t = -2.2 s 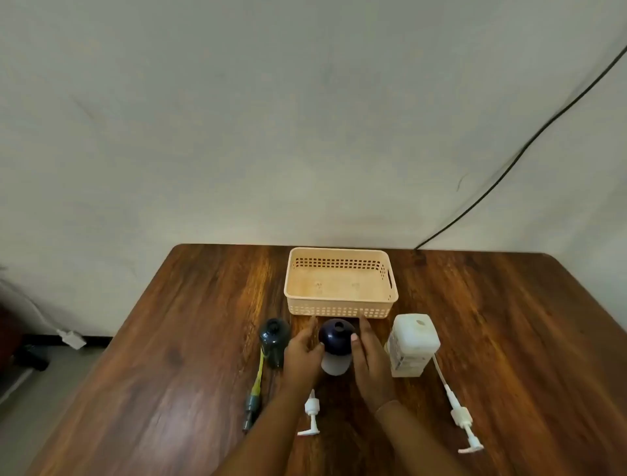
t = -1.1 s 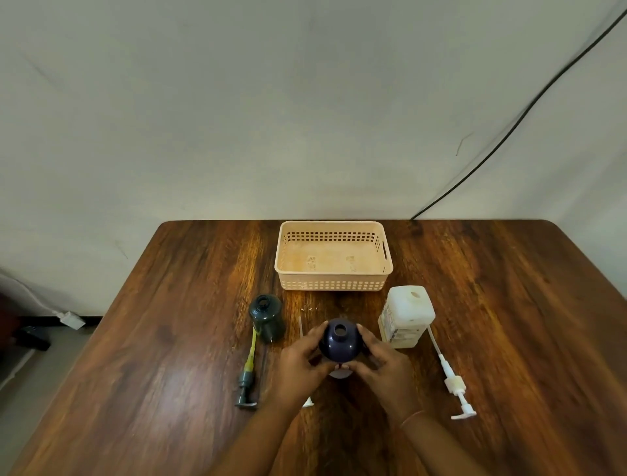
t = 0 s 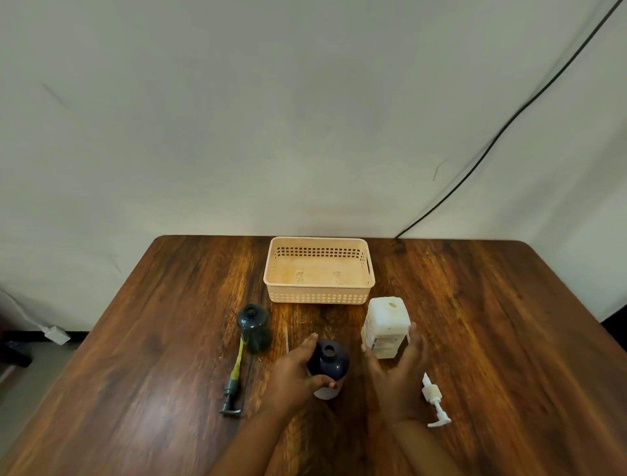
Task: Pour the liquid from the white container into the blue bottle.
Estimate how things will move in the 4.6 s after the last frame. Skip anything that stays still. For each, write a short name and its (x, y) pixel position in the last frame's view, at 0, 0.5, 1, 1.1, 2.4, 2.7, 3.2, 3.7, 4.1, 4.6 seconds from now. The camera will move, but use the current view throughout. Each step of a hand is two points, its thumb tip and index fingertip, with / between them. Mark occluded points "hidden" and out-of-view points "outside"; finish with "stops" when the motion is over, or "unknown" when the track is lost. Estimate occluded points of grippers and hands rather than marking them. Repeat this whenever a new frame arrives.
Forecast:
white square container: (385, 327) (386, 327) (390, 341) (390, 344) (388, 346) (390, 344) stops
right hand: (364, 348)/(410, 323) (367, 331)/(407, 317) (371, 349)/(410, 330) (371, 355)/(409, 333) (373, 373)/(368, 331) (374, 370)/(368, 328) stops

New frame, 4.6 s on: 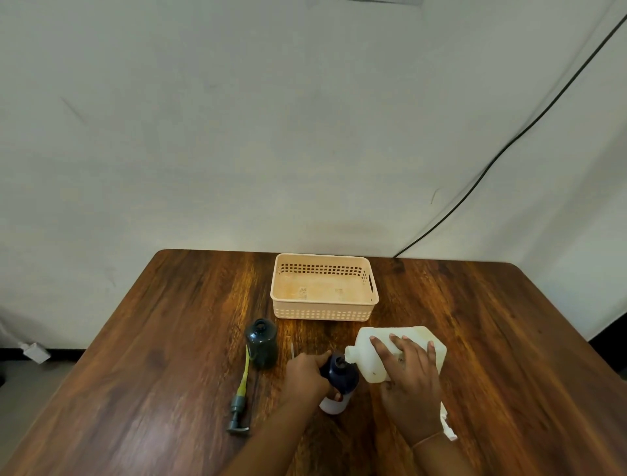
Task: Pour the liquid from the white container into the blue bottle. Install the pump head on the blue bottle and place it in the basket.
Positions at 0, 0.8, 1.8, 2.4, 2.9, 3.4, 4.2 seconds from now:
white pump head: (303, 415) (303, 415) (303, 415) (303, 415) (303, 415) (295, 385) (355, 326)
left hand: (337, 394)/(326, 351) (338, 396)/(324, 349) (339, 396)/(325, 348) (324, 376)/(326, 351) (279, 406)/(288, 401) (286, 393)/(292, 389) (343, 322)/(348, 327)
right hand: (384, 381)/(379, 339) (374, 355)/(410, 339) (379, 356)/(416, 339) (328, 374)/(323, 354) (294, 413)/(295, 389) (295, 400)/(288, 393) (349, 329)/(348, 311)

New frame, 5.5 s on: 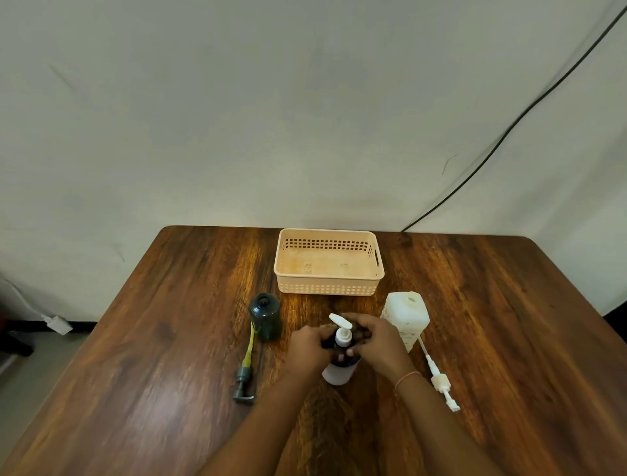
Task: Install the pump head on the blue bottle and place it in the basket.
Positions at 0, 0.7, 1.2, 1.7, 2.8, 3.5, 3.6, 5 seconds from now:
blue-topped bottle: (341, 357) (340, 359) (339, 360) (339, 360) (341, 356) (356, 251) (354, 247) (350, 253)
white pump head: (343, 334) (345, 335) (342, 334) (343, 334) (344, 332) (359, 230) (357, 228) (357, 236)
left hand: (339, 350)/(339, 322) (339, 349)/(339, 322) (336, 346)/(337, 327) (336, 345)/(338, 322) (333, 357)/(331, 347) (337, 263)/(348, 243) (338, 263)/(348, 240) (319, 278)/(316, 254)
right hand: (348, 350)/(343, 321) (344, 346)/(341, 318) (336, 348)/(347, 332) (338, 344)/(343, 328) (344, 364)/(352, 333) (348, 257)/(361, 239) (346, 255)/(358, 236) (353, 259)/(365, 237)

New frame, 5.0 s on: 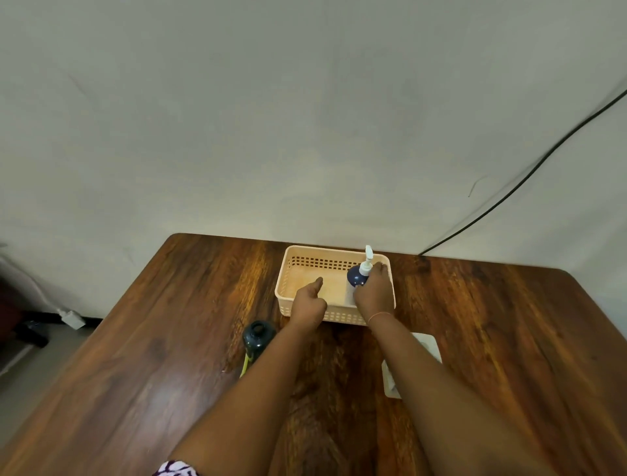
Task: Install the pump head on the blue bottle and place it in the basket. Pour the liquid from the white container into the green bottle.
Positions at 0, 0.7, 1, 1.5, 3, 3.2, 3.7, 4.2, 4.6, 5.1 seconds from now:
white square container: (411, 364) (411, 364) (411, 364) (411, 364) (382, 370) (391, 360) (387, 349) (387, 347) (388, 345) (392, 344)
dark green bottle: (259, 340) (259, 346) (275, 347) (325, 368) stops
left hand: (321, 307)/(320, 279) (234, 330)/(254, 338) (248, 329)/(270, 337) (302, 346)/(319, 353) (327, 366)/(317, 337) stops
right hand: (360, 288)/(376, 264) (263, 368)/(265, 341) (274, 362)/(278, 336) (327, 385)/(329, 353) (364, 381)/(393, 348) (365, 376)/(381, 338) (367, 371)/(364, 331) stops

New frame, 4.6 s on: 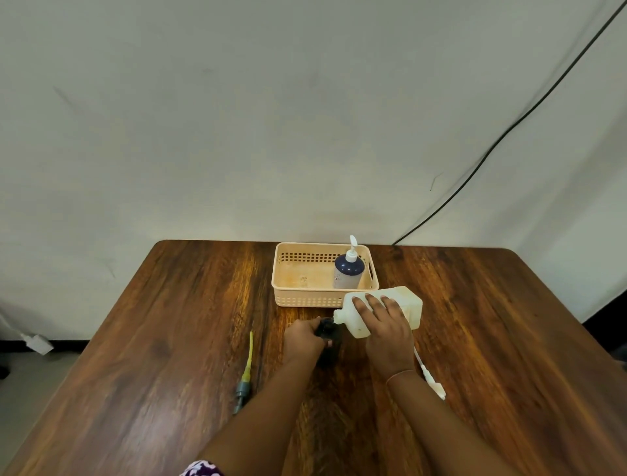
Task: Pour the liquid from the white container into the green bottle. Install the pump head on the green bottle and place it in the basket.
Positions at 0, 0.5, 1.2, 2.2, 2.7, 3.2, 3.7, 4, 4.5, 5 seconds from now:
white square container: (380, 312) (383, 311) (381, 309) (382, 309) (378, 311) (389, 323) (401, 337) stops
left hand: (325, 341)/(316, 319) (326, 341)/(318, 321) (325, 341)/(319, 321) (326, 340)/(317, 319) (325, 340)/(317, 318) (327, 341)/(316, 320) (327, 341)/(316, 319) (327, 341)/(316, 317) (270, 338)/(268, 327) (237, 382)/(235, 381)
right hand: (364, 337)/(360, 302) (366, 337)/(361, 302) (364, 337)/(360, 301) (365, 337)/(361, 301) (364, 337)/(359, 303) (369, 339)/(399, 316) (382, 343)/(421, 328) (381, 344)/(430, 326) (287, 354)/(284, 329) (246, 411)/(241, 370)

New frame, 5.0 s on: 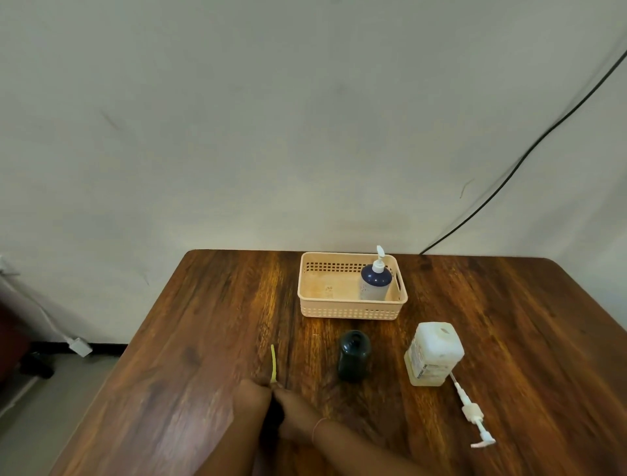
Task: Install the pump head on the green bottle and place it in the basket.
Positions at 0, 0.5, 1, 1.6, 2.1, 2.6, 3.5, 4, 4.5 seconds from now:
green pump head with yellow tube: (273, 399) (308, 326) (363, 291) (361, 330) (362, 330) (356, 330) stops
left hand: (265, 393)/(263, 391) (302, 302)/(306, 318) (351, 263)/(357, 287) (346, 320)/(345, 330) (353, 356)/(354, 342) (351, 352)/(351, 344) (350, 351)/(353, 335) stops
right hand: (274, 423)/(269, 380) (314, 327)/(312, 311) (370, 295)/(364, 281) (357, 337)/(358, 325) (355, 340)/(361, 331) (356, 348)/(361, 338) (354, 342)/(358, 321) (352, 349)/(358, 330) (351, 345)/(362, 330)

